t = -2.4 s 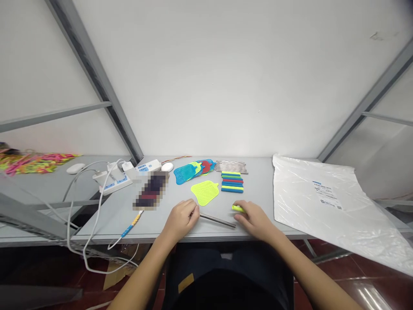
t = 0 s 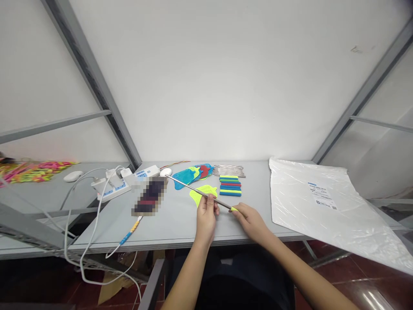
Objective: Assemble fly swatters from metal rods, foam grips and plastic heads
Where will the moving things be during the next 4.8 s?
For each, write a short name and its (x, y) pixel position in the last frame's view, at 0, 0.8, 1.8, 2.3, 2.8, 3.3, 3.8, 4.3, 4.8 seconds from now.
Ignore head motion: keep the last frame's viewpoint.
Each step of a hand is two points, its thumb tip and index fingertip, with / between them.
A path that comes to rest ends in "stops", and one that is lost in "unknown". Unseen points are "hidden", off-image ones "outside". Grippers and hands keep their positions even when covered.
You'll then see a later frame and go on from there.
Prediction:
telescopic metal rod: (200, 193) (211, 185) (214, 203) (223, 205) (219, 204) (215, 203) (212, 197) (206, 200) (205, 200)
neon yellow foam grip: (237, 213) (236, 210) (236, 214) (243, 213) (239, 213) (231, 212) (229, 208) (224, 210) (223, 210)
left hand: (213, 196)/(218, 198) (221, 192)/(225, 193) (198, 192)/(206, 190) (215, 197)/(223, 200) (213, 199)/(218, 194) (213, 198)/(221, 201) (213, 195)/(218, 198) (202, 195)/(207, 198) (202, 195)/(207, 197)
right hand: (234, 211)/(229, 214) (233, 210)/(229, 213) (233, 213)/(228, 216) (235, 212)/(231, 217) (232, 212)/(230, 217) (232, 214)/(233, 222) (227, 212)/(228, 219) (231, 217)/(240, 225) (231, 216)/(236, 225)

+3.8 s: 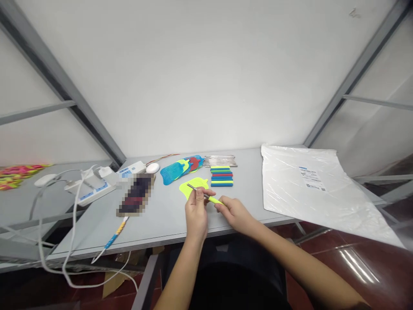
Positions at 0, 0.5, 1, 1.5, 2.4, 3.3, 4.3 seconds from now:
telescopic metal rod: (200, 192) (194, 196) (193, 196) (220, 206) (201, 203) (186, 199) (205, 208)
neon yellow foam grip: (219, 202) (214, 205) (214, 204) (211, 234) (198, 234) (178, 238) (203, 238)
neon yellow plastic swatter head: (194, 188) (194, 188) (194, 188) (194, 188) (188, 191) (189, 162) (201, 171)
left hand: (200, 191)/(207, 193) (190, 191)/(196, 193) (189, 191)/(196, 193) (219, 200)/(222, 210) (198, 199)/(208, 204) (188, 196)/(196, 194) (208, 197)/(211, 202)
right hand: (217, 206)/(219, 213) (222, 210)/(232, 218) (221, 210)/(227, 218) (223, 200)/(223, 204) (198, 182)/(200, 182) (200, 156)/(201, 156) (208, 168)/(211, 168)

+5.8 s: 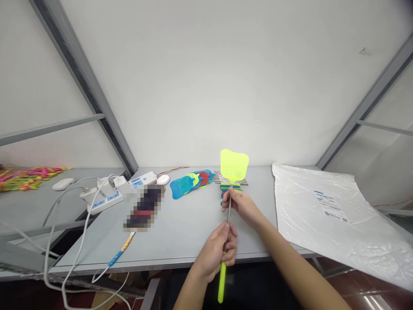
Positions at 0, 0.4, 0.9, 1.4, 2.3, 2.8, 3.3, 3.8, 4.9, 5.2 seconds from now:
telescopic metal rod: (229, 215) (226, 212) (233, 209) (230, 200) (229, 201) (243, 197) (249, 202) (262, 194) (257, 182) (250, 182)
neon yellow foam grip: (222, 280) (220, 272) (215, 274) (198, 259) (200, 278) (200, 258) (213, 282) (201, 276) (206, 252) (212, 247)
neon yellow plastic swatter head: (234, 165) (233, 162) (248, 157) (259, 154) (255, 137) (289, 144) (284, 134) (331, 132) (310, 119) (289, 122)
left hand: (228, 223)/(236, 235) (226, 216)/(227, 229) (229, 219)/(230, 233) (228, 216)/(223, 228) (224, 225)/(222, 239) (233, 217)/(225, 231) (240, 229)/(238, 245) (228, 228)/(226, 241) (227, 204)/(235, 223) (238, 201)/(240, 216)
right hand: (232, 186)/(227, 199) (228, 186)/(224, 198) (235, 184)/(231, 197) (237, 182)/(232, 196) (233, 181)/(228, 194) (254, 174)/(250, 186) (259, 173)/(256, 187) (289, 161)/(282, 173) (275, 154)/(269, 167) (260, 161)/(256, 174)

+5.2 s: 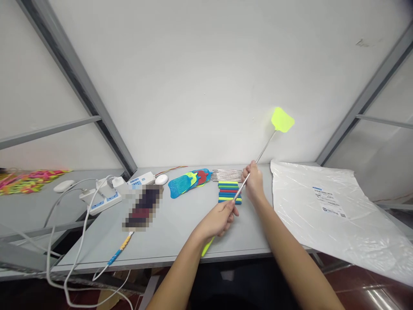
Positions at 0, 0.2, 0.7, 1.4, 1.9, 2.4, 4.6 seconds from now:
telescopic metal rod: (245, 181) (246, 179) (247, 184) (246, 190) (248, 192) (252, 191) (256, 186)
neon yellow foam grip: (208, 245) (210, 236) hidden hidden hidden hidden hidden
neon yellow plastic swatter head: (282, 120) (283, 124) (305, 134) (290, 126) (286, 119) (300, 115) (294, 80)
left hand: (234, 200)/(236, 214) (232, 190)/(237, 203) (225, 206)/(220, 217) (228, 221)/(223, 238) (228, 235)/(226, 256) (226, 239)/(222, 259) (235, 242)/(238, 243)
right hand: (256, 160)/(252, 172) (253, 163)/(249, 175) (261, 166)/(254, 177) (259, 162)/(257, 176) (257, 170)/(251, 183) (264, 170)/(254, 180) (241, 206)/(239, 222)

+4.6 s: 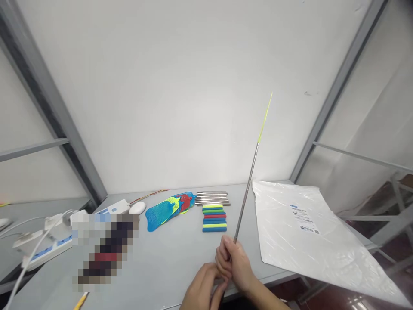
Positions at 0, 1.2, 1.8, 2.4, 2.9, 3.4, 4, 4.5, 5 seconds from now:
telescopic metal rod: (242, 211) (274, 203) (255, 215) (257, 212) (245, 215) (239, 208) (243, 192) (247, 196) (261, 199)
neon yellow foam grip: hidden outside outside hidden hidden (159, 253) (166, 195) (180, 201) (210, 204)
neon yellow plastic swatter head: (265, 118) (346, 88) (289, 101) (293, 114) (275, 157) (287, 170) (297, 181) hidden hidden
left hand: (223, 281)/(226, 282) (246, 273)/(248, 273) (244, 299)/(236, 296) (239, 288)/(231, 283) (229, 250)/(222, 255) (205, 230)/(215, 220) (160, 197)/(168, 190) (180, 198)/(183, 202) (216, 199)/(219, 204)
right hand: (228, 236)/(226, 256) (265, 217)/(272, 201) (244, 234)/(250, 218) (253, 203)/(265, 186) (253, 195)/(252, 196) (263, 190)/(264, 193) (261, 191)/(267, 190) (251, 199)/(256, 198) (245, 208)/(247, 208)

